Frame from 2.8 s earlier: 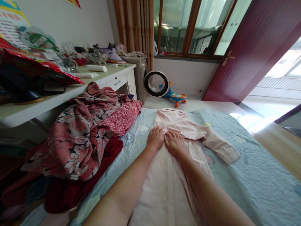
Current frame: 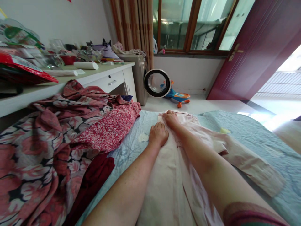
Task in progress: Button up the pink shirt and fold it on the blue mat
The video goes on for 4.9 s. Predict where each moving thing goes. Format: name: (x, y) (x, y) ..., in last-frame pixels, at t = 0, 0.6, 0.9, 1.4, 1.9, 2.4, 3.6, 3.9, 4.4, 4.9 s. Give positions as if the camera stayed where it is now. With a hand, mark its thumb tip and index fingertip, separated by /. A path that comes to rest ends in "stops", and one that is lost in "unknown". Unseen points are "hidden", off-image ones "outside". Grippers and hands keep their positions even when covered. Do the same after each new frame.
pale pink long-sleeved shirt: (181, 163) (181, 163) (183, 164) (182, 173) (186, 191) (197, 207) outside outside outside outside
left hand: (166, 130)/(164, 126) (165, 129)/(164, 126) (165, 129)/(165, 126) (167, 130)/(167, 129) (168, 142)/(167, 137) (162, 210)/(165, 189) outside outside outside outside
right hand: (163, 116)/(162, 116) (160, 120)/(158, 117) (165, 122)/(163, 120) (166, 142)/(165, 134) (160, 195)/(160, 167) outside outside outside outside unknown

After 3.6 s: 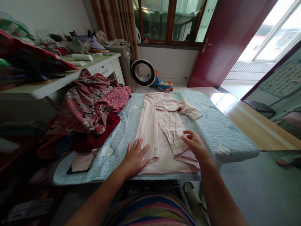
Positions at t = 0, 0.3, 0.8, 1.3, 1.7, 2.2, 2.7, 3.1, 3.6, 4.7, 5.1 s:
left hand: (149, 159)/(149, 146) (149, 160)/(156, 150) (146, 161)/(156, 149) (149, 161)/(157, 152) stops
right hand: (181, 135)/(181, 133) (160, 145)/(159, 134) (158, 142)/(156, 131) (174, 126)/(174, 117) (184, 113)/(181, 106) (179, 104)/(178, 104) unknown

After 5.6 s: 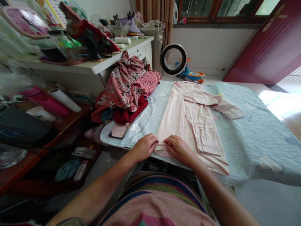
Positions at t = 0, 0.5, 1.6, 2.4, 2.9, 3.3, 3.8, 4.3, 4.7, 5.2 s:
left hand: (156, 144)/(160, 145) (156, 145)/(157, 145) (156, 141)/(158, 135) (154, 141)/(156, 142) (159, 141)/(158, 136) (161, 146)/(161, 141) (156, 149)/(159, 138) (158, 146)/(158, 141) (155, 146)/(159, 141) (153, 145)/(156, 144)
right hand: (168, 146)/(163, 145) (167, 147)/(164, 145) (167, 147)/(161, 146) (167, 146)/(162, 144) (170, 144)/(166, 142) (167, 149)/(163, 144) (166, 147)/(164, 147) (180, 143)/(174, 138) (181, 145)/(176, 140) (180, 146)/(177, 145)

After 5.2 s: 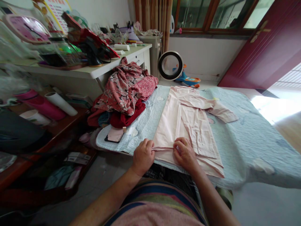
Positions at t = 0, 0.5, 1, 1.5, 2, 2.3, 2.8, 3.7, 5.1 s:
pale pink long-sleeved shirt: (187, 124) (187, 124) (187, 124) (186, 123) (186, 121) (183, 122) (181, 117) stops
left hand: (150, 149)/(153, 147) (154, 145)/(156, 146) (154, 150)/(152, 151) (165, 147)/(168, 136) (168, 133)/(169, 124) (169, 138)/(170, 127) (168, 101)/(170, 98) (172, 105)/(170, 100) (172, 106)/(170, 101)
right hand: (176, 149)/(174, 149) (174, 147)/(172, 148) (172, 147)/(171, 149) (170, 140)/(169, 128) (172, 126)/(168, 123) (167, 113)/(167, 106) unknown

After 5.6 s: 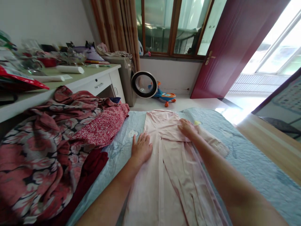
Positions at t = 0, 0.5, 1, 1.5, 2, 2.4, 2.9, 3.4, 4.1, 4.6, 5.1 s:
pale pink long-sleeved shirt: (168, 162) (169, 161) (170, 161) (168, 159) (169, 160) (168, 161) (168, 160) (167, 158) (167, 156) stops
left hand: (150, 143)/(149, 137) (160, 126)/(159, 120) (164, 129)/(160, 122) (162, 124)/(160, 119) (165, 126)/(160, 119) (162, 125)/(159, 119) (161, 125)/(159, 119) (161, 125)/(159, 119) (161, 125)/(161, 122) (161, 125)/(162, 123) (162, 119)/(162, 119)
right hand: (179, 126)/(179, 122) (211, 139)/(213, 141) (229, 130)/(232, 130) (165, 128)/(164, 122) (175, 131)/(182, 126) (166, 128)/(168, 122) (178, 129)/(182, 125) (172, 120)/(170, 120) stops

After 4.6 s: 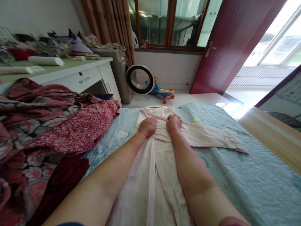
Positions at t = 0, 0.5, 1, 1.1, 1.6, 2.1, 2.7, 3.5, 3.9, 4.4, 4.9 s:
left hand: (156, 124)/(158, 121) (157, 117)/(158, 117) (158, 119)/(160, 118) (158, 119)/(160, 119) (158, 117)/(160, 118) (158, 118)/(159, 118) (158, 118)/(159, 117) (158, 118)/(159, 117) (158, 116)/(159, 116) (159, 115)/(160, 115) (155, 116)/(158, 115)

